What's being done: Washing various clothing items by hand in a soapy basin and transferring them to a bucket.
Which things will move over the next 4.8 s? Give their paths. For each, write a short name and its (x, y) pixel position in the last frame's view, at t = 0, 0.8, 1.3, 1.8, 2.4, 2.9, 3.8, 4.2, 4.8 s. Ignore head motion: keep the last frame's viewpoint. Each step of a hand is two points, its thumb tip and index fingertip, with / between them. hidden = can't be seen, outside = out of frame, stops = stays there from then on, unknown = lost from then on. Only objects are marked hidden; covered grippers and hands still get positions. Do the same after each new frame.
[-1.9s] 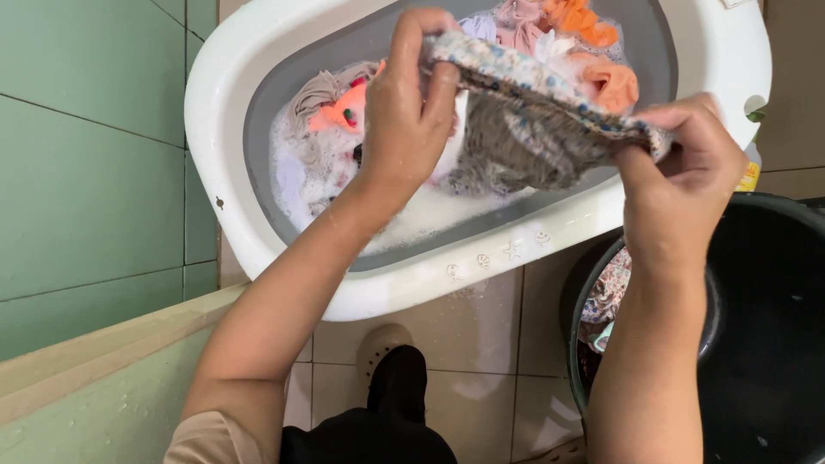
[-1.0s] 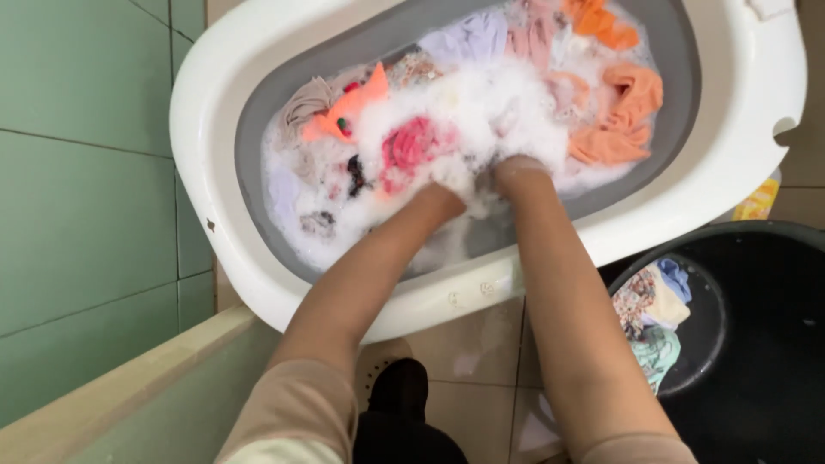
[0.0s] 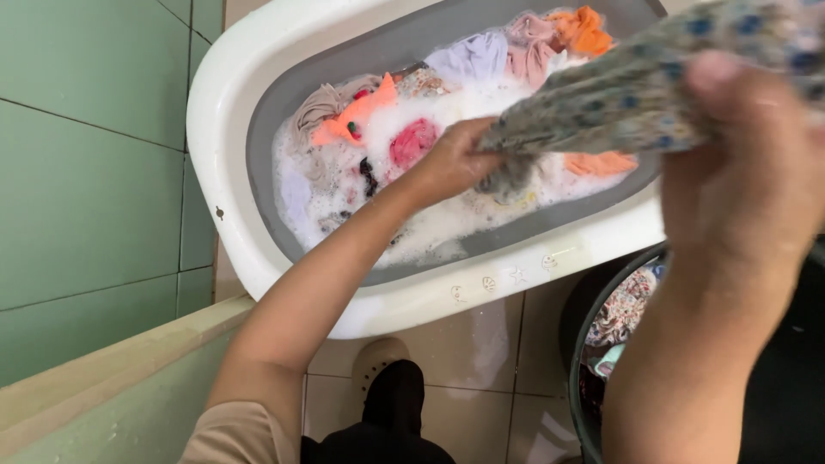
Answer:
blue floral garment: (619, 97) (477, 176) (528, 201) (585, 228) (687, 350) stops
dusty mauve garment: hidden hidden hidden hidden hidden hidden (546, 111) (559, 122) (524, 141)
yellow garment: hidden hidden hidden hidden hidden (471, 187) (444, 170) (422, 195) (422, 195)
left hand: (515, 156)/(524, 118) (481, 138)/(475, 151) (491, 167)/(494, 176) (572, 214)/(597, 191) (515, 165)/(524, 133) (469, 191)/(474, 171) (451, 169)/(469, 104) (466, 123)/(466, 109) (516, 153)/(504, 73)
right hand: (696, 93)/(712, 73) (440, 209)/(461, 166) (438, 197)/(452, 188) (616, 269)/(646, 213) (572, 194)/(583, 178) (489, 206)/(498, 174) (606, 103)/(602, 121) (741, 97)/(725, 127) (539, 184)/(536, 168)

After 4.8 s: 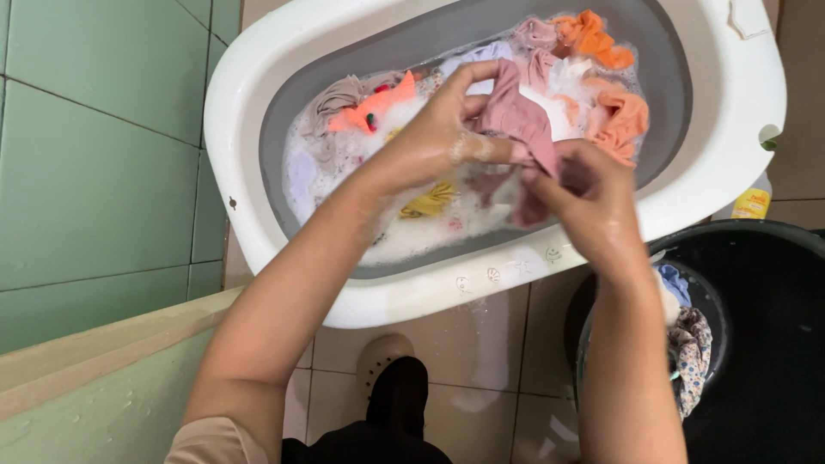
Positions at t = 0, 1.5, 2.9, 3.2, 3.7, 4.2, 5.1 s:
dusty mauve garment: (522, 135) (533, 94) (460, 160) (461, 166) (551, 175) (662, 310) (662, 310)
left hand: (514, 146)/(502, 70) (503, 150)/(494, 66) (467, 131)/(475, 150) (471, 151)/(475, 166) (535, 161)/(553, 142) (618, 264)/(658, 219) (489, 123)/(515, 85)
right hand: (538, 178)/(534, 163) (508, 97)/(508, 86) (437, 202)/(452, 167) (435, 214)/(441, 203) (518, 216)/(530, 184) (758, 292)/(761, 284) (505, 164)/(522, 144)

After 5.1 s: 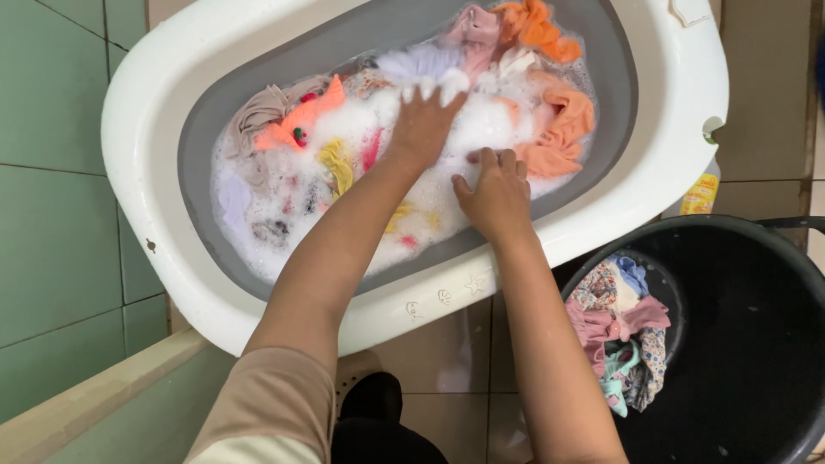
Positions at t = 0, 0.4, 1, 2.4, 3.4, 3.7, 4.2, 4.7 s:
light pink garment: (476, 41) (434, 163) (426, 197) (412, 167) (447, 177) (454, 179) (435, 186) (425, 192)
small white cloth: hidden (461, 145) (558, 183) hidden hidden hidden hidden hidden
left hand: (439, 129)/(463, 88) (445, 194)/(445, 158) (427, 210)/(425, 190) (246, 87)/(293, 76) (434, 210)/(432, 198) (458, 236)/(450, 178) (427, 199)/(428, 172) (417, 172)/(416, 164)
right hand: (457, 179)/(474, 156) (478, 163)/(483, 136) (512, 168)/(505, 170) (513, 181)/(497, 169) (461, 184)/(462, 175) (456, 148)/(430, 155) (490, 160)/(440, 160) (411, 194)/(415, 204)

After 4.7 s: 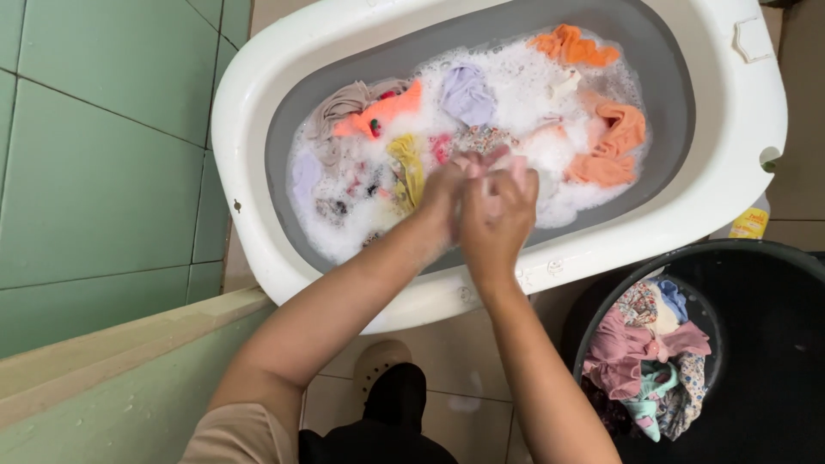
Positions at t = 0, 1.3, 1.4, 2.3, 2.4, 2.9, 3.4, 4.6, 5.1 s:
light pink garment: (490, 178) (487, 186) (483, 169) (487, 182) (520, 190) (647, 367) (649, 348) stops
red and green floral garment: (482, 139) (482, 139) (482, 139) (482, 139) (482, 139) (482, 139) (482, 139) (500, 190) (505, 171)
left hand: (480, 163)/(480, 156) (481, 146)/(480, 158) (465, 124)/(464, 134) (491, 177)/(507, 181) (532, 190)/(546, 186) (678, 341)/(752, 341) (513, 212)/(535, 172) (472, 133)/(460, 135) (468, 160)/(501, 106)
right hand: (485, 172)/(483, 184) (558, 138)/(545, 150) (547, 156)/(541, 140) (457, 223)/(473, 229) (489, 231)/(500, 222) (734, 415)/(764, 326) (592, 224)/(595, 209) (541, 166)/(524, 155) (565, 167)/(538, 162)

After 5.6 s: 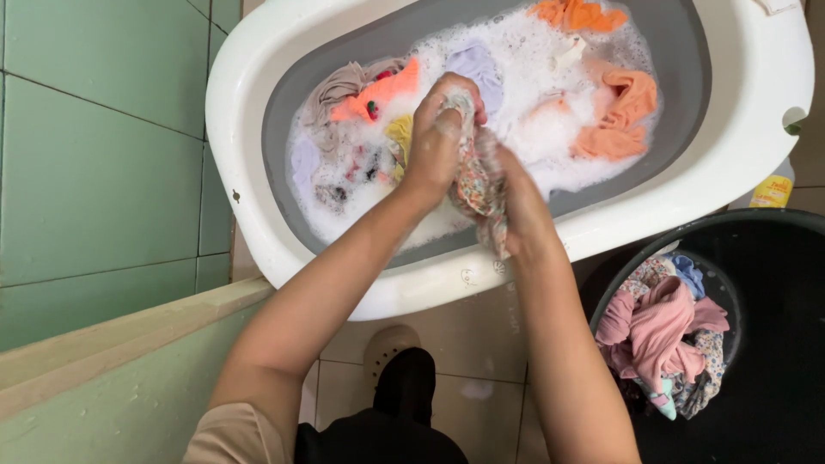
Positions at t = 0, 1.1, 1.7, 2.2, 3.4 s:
red and green floral garment: (477, 180) (497, 157) (483, 149) hidden (507, 163)
left hand: (462, 118)/(478, 109) (458, 141)/(482, 145) (488, 147)/(519, 138) (473, 154)/(515, 145) (488, 173)/(516, 119)
right hand: (499, 138)/(473, 140) (508, 152)/(508, 128) (512, 121)/(506, 148) (460, 155)/(476, 160) (540, 109)/(493, 119)

